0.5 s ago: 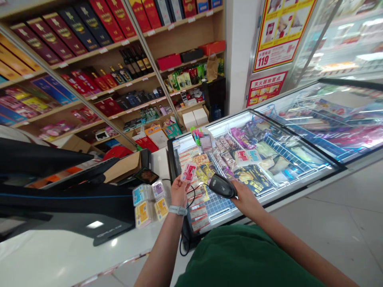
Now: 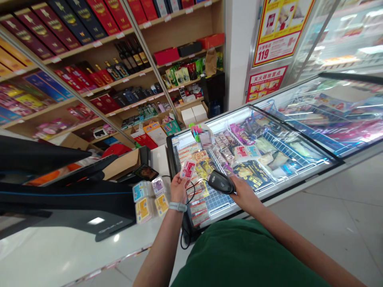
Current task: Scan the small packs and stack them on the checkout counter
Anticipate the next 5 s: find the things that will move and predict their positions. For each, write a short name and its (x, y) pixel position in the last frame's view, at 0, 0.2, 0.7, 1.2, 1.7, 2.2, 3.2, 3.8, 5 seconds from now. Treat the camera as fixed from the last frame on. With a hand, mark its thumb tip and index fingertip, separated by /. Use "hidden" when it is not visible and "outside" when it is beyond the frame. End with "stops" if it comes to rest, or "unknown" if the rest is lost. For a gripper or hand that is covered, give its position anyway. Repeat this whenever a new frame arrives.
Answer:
black barcode scanner: (221, 183) (221, 182) (221, 182) (223, 181) (235, 177) (243, 175) (235, 176) (224, 178) (224, 179)
small pack with pink label: (188, 170) (188, 169) (187, 170) (194, 170) (223, 157) (239, 150) stops
small pack with yellow label: (162, 204) (162, 204) (162, 204) (162, 204) (162, 204) (162, 204) (162, 204) (162, 204) (168, 200)
left hand: (187, 176)/(183, 173) (188, 176)/(183, 174) (187, 177)/(183, 174) (192, 174)/(191, 174) (222, 163)/(219, 163) (240, 154)/(237, 155) (223, 170)/(223, 167) (184, 200)/(181, 189) (170, 210)/(170, 198)
right hand: (232, 191)/(226, 184) (232, 191)/(227, 186) (232, 191)/(226, 184) (233, 189)/(227, 181) (242, 187)/(239, 179) (249, 185)/(245, 175) (241, 184)/(237, 177) (230, 186)/(227, 178) (231, 188)/(228, 181)

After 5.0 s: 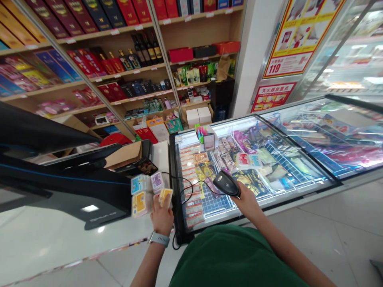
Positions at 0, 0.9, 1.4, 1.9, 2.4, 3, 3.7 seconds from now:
small pack with yellow label: (166, 197) (173, 191) (181, 184) (184, 183) (189, 181) (194, 174) (195, 166)
left hand: (167, 208)/(168, 195) (176, 197)/(172, 189) (179, 190)/(178, 183) (183, 190)/(181, 187) (189, 189)/(186, 184) (193, 183)/(189, 181) (194, 176)/(191, 171)

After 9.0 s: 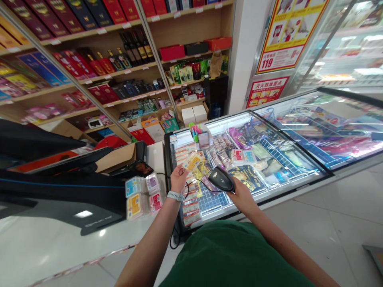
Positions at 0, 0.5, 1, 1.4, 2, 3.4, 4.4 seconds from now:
black barcode scanner: (221, 180) (221, 180) (221, 180) (221, 180) (221, 181) (225, 180) (253, 181)
small pack with yellow label: (193, 163) (193, 162) (193, 162) (192, 163) (192, 162) (198, 164) (249, 156)
left hand: (190, 170)/(184, 165) (190, 170)/(185, 165) (190, 170)/(185, 165) (190, 170)/(185, 165) (189, 170)/(185, 165) (196, 171)/(190, 167) (251, 164)/(247, 167)
right hand: (228, 189)/(225, 181) (228, 190)/(226, 181) (228, 190)/(226, 182) (228, 190)/(225, 182) (228, 190)/(225, 183) (233, 190)/(229, 181) (254, 190)/(253, 182)

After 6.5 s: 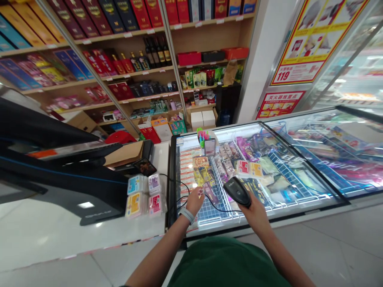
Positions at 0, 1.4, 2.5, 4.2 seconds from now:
small pack with purple label: (154, 183) (158, 179) (182, 176) hidden
left hand: (205, 196)/(205, 190) (163, 185)/(158, 180) (181, 183)/(179, 174) unknown

